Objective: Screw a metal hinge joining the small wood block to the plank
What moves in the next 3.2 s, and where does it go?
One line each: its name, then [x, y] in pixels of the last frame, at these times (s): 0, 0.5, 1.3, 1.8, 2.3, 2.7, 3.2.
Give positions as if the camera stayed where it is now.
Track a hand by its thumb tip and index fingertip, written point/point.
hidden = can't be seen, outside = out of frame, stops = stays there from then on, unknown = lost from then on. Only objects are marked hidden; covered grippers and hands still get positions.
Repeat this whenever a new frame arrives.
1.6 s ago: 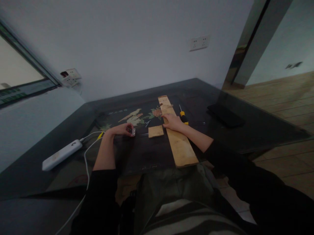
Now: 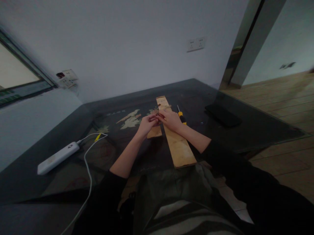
left hand: [161, 120]/[160, 117] [156, 113]/[157, 115] [157, 114]/[155, 115] [156, 115]/[156, 114] [159, 118]/[155, 117] stops

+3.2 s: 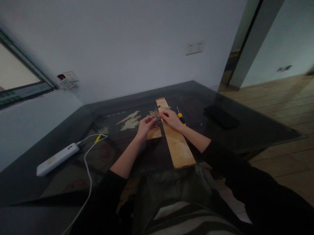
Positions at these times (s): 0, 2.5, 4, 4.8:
left hand: [158, 119]/[155, 119] [160, 120]/[158, 122] [162, 119]/[161, 124] [162, 119]/[161, 124]
right hand: [160, 114]/[162, 119] [144, 114]/[141, 113] [162, 116]/[161, 116] [163, 118]/[161, 117]

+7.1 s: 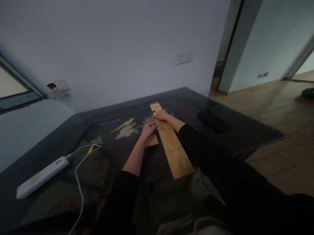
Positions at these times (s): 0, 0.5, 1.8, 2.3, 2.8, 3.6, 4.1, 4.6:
yellow and black screwdriver: [173, 115] [173, 115] [173, 115] [179, 124] [181, 124] [182, 109] [185, 111] [184, 112]
right hand: [152, 117]/[156, 115] [152, 116]/[157, 115] [162, 115]/[164, 113] [172, 128]/[174, 120] [174, 129]/[174, 121] [180, 99]/[182, 96] stops

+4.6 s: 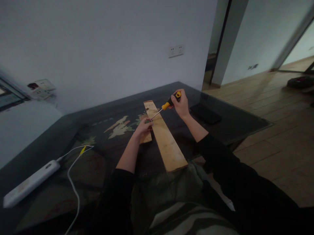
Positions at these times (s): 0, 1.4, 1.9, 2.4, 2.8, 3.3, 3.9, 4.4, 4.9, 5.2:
yellow and black screwdriver: [167, 105] [150, 101] [150, 100] stops
right hand: [170, 94]/[172, 89] [147, 96]/[145, 92] [141, 94]/[144, 89] [140, 94]/[143, 89] [139, 93]/[144, 89] [144, 94]/[145, 92] [143, 93]/[145, 92] [140, 95]/[143, 91] [138, 91]/[145, 89] [140, 95]/[141, 92]

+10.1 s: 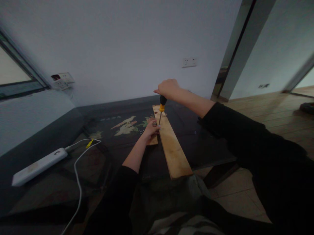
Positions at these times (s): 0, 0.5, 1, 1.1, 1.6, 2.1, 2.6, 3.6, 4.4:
right hand: [153, 93]/[160, 91] [156, 97]/[157, 95] [155, 99]/[157, 95] stops

